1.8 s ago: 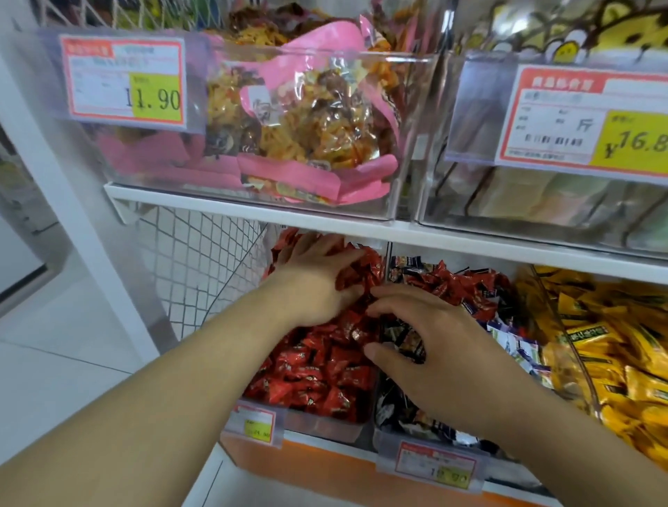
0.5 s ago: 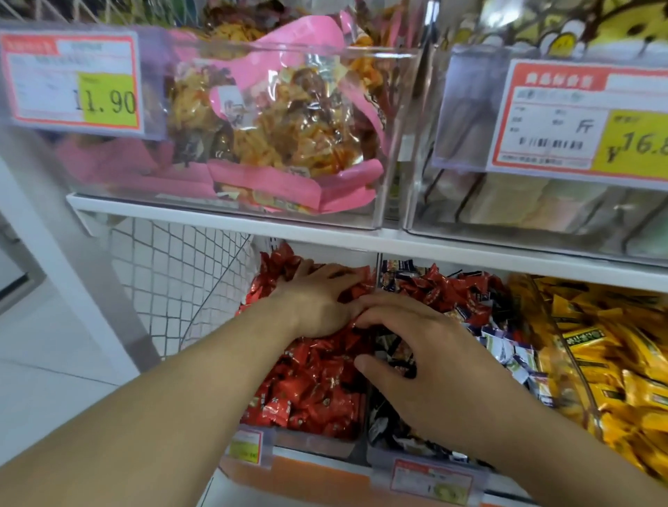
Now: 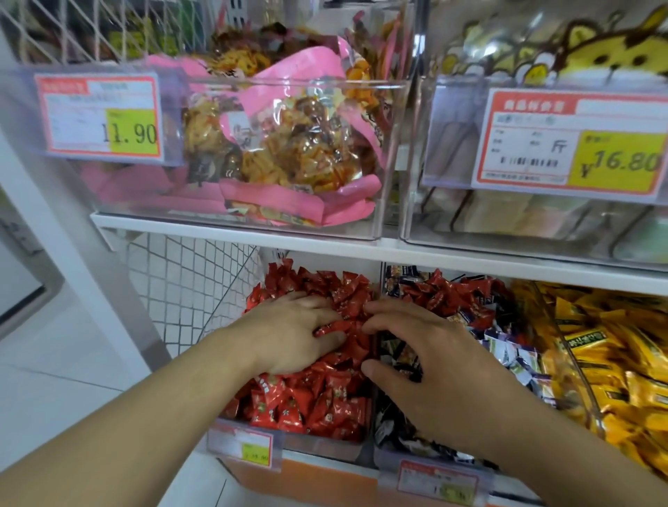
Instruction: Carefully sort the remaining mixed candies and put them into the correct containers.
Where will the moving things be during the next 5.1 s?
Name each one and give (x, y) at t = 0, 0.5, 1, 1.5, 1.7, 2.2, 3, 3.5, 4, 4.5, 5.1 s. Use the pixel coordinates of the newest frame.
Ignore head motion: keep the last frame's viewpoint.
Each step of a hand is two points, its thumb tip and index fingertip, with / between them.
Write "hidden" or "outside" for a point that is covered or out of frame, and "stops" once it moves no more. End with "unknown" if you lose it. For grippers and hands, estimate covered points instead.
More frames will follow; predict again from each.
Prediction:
clear bin of red candies: (308, 366) (308, 366) (308, 366) (308, 366) (308, 366) (308, 366) (308, 366) (308, 366) (271, 360) (262, 360) (256, 357)
clear bin of navy and white candies: (459, 368) (459, 368) (459, 368) (459, 368) (459, 368) (459, 368) (459, 368) (459, 368) (474, 372) (527, 368) (527, 368)
left hand: (347, 335)/(344, 312) (349, 320)/(352, 290) (348, 376)/(341, 315) (360, 292)/(354, 266) (375, 301)/(374, 280) (358, 314)/(351, 313) (331, 321)/(342, 291) (315, 359)/(325, 316) (299, 356)/(311, 314) (302, 356)/(314, 315) (295, 356)/(317, 317)
right hand: (362, 363)/(354, 323) (360, 362)/(354, 323) (366, 364)/(356, 325) (363, 367)/(353, 330) (363, 368)/(351, 331) (362, 368)/(356, 336) (330, 371)/(331, 300) (338, 383)/(349, 296) (381, 378)/(389, 333) (386, 325)/(391, 299) (361, 297)/(369, 295)

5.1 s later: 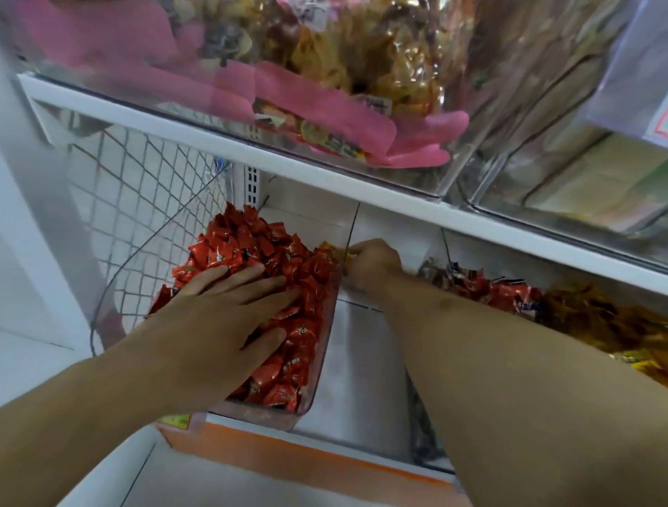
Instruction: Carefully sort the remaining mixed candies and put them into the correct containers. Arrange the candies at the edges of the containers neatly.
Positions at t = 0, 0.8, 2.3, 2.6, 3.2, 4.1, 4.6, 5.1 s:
clear bin of red candies: (235, 314) (235, 314) (235, 314) (235, 314) (237, 325) (291, 337) stops
clear bin of navy and white candies: (480, 345) (480, 345) (480, 345) (480, 345) (385, 340) (448, 369) stops
clear bin of yellow candies: (611, 335) (611, 335) outside outside (654, 397) stops
yellow wrapped candy: (336, 253) (418, 269) hidden hidden hidden hidden hidden hidden
red wrapped candy: hidden hidden hidden hidden hidden (429, 268) (420, 278) (395, 280)
left hand: (281, 323)/(304, 282) (320, 316)/(324, 269) (390, 367)/(379, 297) (383, 349)/(381, 266) (338, 353)/(322, 263) (377, 349)/(380, 270) (403, 362)/(399, 279) (374, 311)/(384, 239)
right hand: (341, 268)/(348, 267) (419, 284)/(418, 297) (560, 376)/(604, 317) (529, 375)/(561, 306) (467, 370)/(478, 302) (418, 272)/(419, 244) (431, 282)/(426, 279) (420, 283)/(422, 281)

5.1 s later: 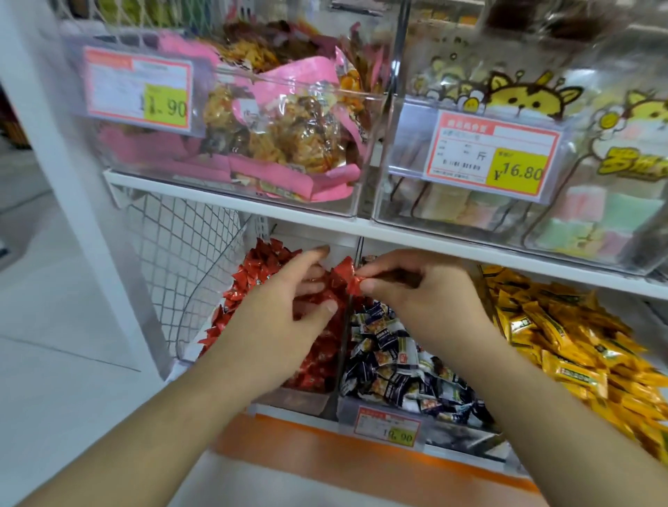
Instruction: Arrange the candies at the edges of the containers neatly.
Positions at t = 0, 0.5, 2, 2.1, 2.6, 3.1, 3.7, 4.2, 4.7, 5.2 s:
red wrapped candy: (345, 277) (313, 281) hidden hidden hidden hidden hidden hidden hidden hidden
red wrapped candy: hidden hidden (369, 290) (369, 291) (387, 270) (321, 282) hidden hidden hidden hidden
red wrapped candy: hidden hidden hidden hidden hidden hidden hidden hidden (370, 295) (332, 285)
left hand: (334, 302)/(337, 249) (263, 286)/(272, 262) (364, 321)/(375, 281) (365, 321)/(376, 283) (375, 315)/(382, 287) (338, 288)/(335, 266) (316, 297)/(319, 247) (364, 323)/(367, 271) (361, 321)/(364, 271) (338, 291)/(337, 274)
right hand: (365, 279)/(364, 276) (298, 291)/(291, 264) (372, 287)/(371, 277) (372, 289)/(370, 283) (396, 265)/(400, 274) (338, 293)/(338, 294) (397, 274)/(386, 254) (390, 304)/(380, 307) (395, 289)/(387, 289) (353, 282)/(351, 276)

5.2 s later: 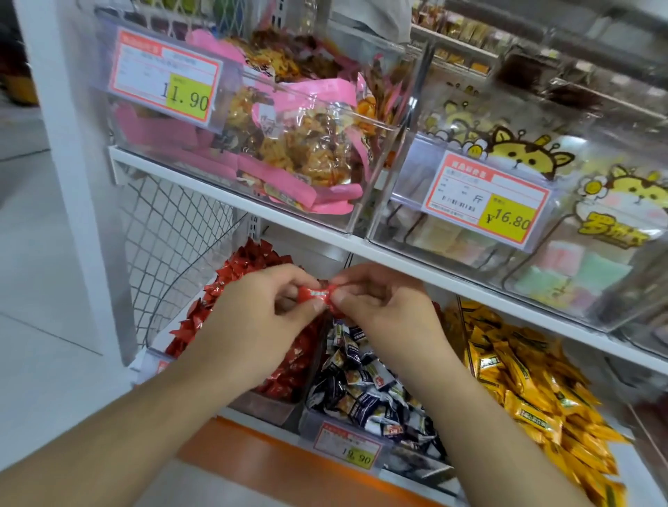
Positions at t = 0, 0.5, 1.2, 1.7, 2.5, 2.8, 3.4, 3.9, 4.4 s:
red wrapped candy: hidden (344, 309) (373, 293) (294, 285) hidden hidden hidden hidden hidden
red wrapped candy: hidden hidden hidden hidden (346, 323) (344, 319) (360, 294) hidden hidden
left hand: (322, 302)/(324, 286) (339, 330)/(345, 287) (341, 328)/(346, 294) (309, 299)/(309, 273) (340, 332)/(349, 292) (340, 332)/(350, 293) (334, 325)/(340, 295) (286, 306)/(291, 267) (340, 321)/(348, 279)
right hand: (338, 296)/(337, 289) (358, 305)/(345, 288) (382, 285)/(370, 288) (319, 290)/(314, 278) (357, 332)/(347, 340) (350, 311)/(341, 305) (368, 288)/(366, 289) (398, 296)/(391, 294) (390, 294)/(390, 274)

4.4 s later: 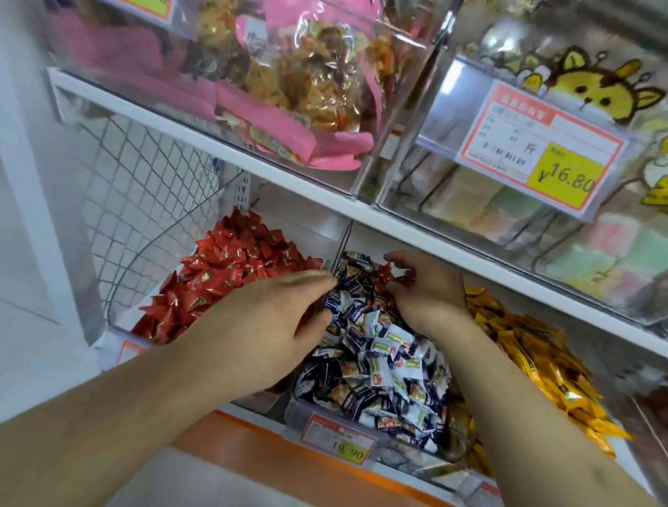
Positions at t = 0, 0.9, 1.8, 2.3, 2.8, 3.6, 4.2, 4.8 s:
red wrapped candy: (384, 274) (384, 275) (280, 268) hidden hidden hidden hidden hidden
left hand: (336, 301)/(346, 254) (334, 302)/(345, 254) (242, 262)/(242, 234) (369, 322)/(385, 281) (429, 302)/(428, 272) (422, 306)/(436, 302) (424, 295)/(425, 279) (268, 257)/(281, 254)
right hand: (389, 275)/(390, 253) (391, 276)/(383, 278) (313, 277)/(305, 256) (475, 347)/(467, 295) (486, 362)/(484, 317) (484, 363)/(484, 321) (474, 355)/(471, 316) (426, 320)/(419, 290)

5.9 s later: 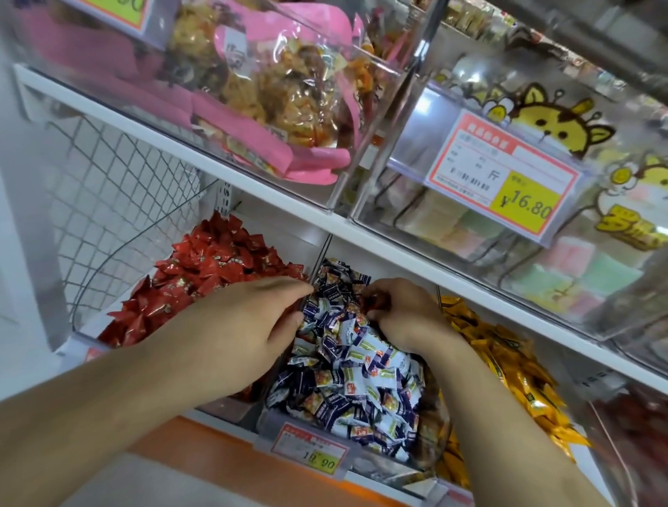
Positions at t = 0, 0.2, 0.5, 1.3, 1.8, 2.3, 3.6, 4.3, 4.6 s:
red wrapped candy: hidden hidden hidden hidden hidden hidden (363, 312) (369, 302) (327, 284)
left hand: (308, 300)/(325, 261) (308, 301)/(324, 263) (307, 300)/(324, 261) (268, 278)/(277, 242) (320, 331)/(333, 280) (320, 332)/(336, 287) (320, 332)/(335, 287) (319, 333)/(334, 292) (324, 315)/(322, 267)
right hand: (375, 309)/(359, 292) (376, 307)/(355, 288) (378, 306)/(366, 305) (382, 298)/(371, 286) (366, 313)/(348, 290) (363, 314)/(355, 289) (376, 311)/(355, 286) (375, 298)/(373, 292) (328, 283)/(337, 272)

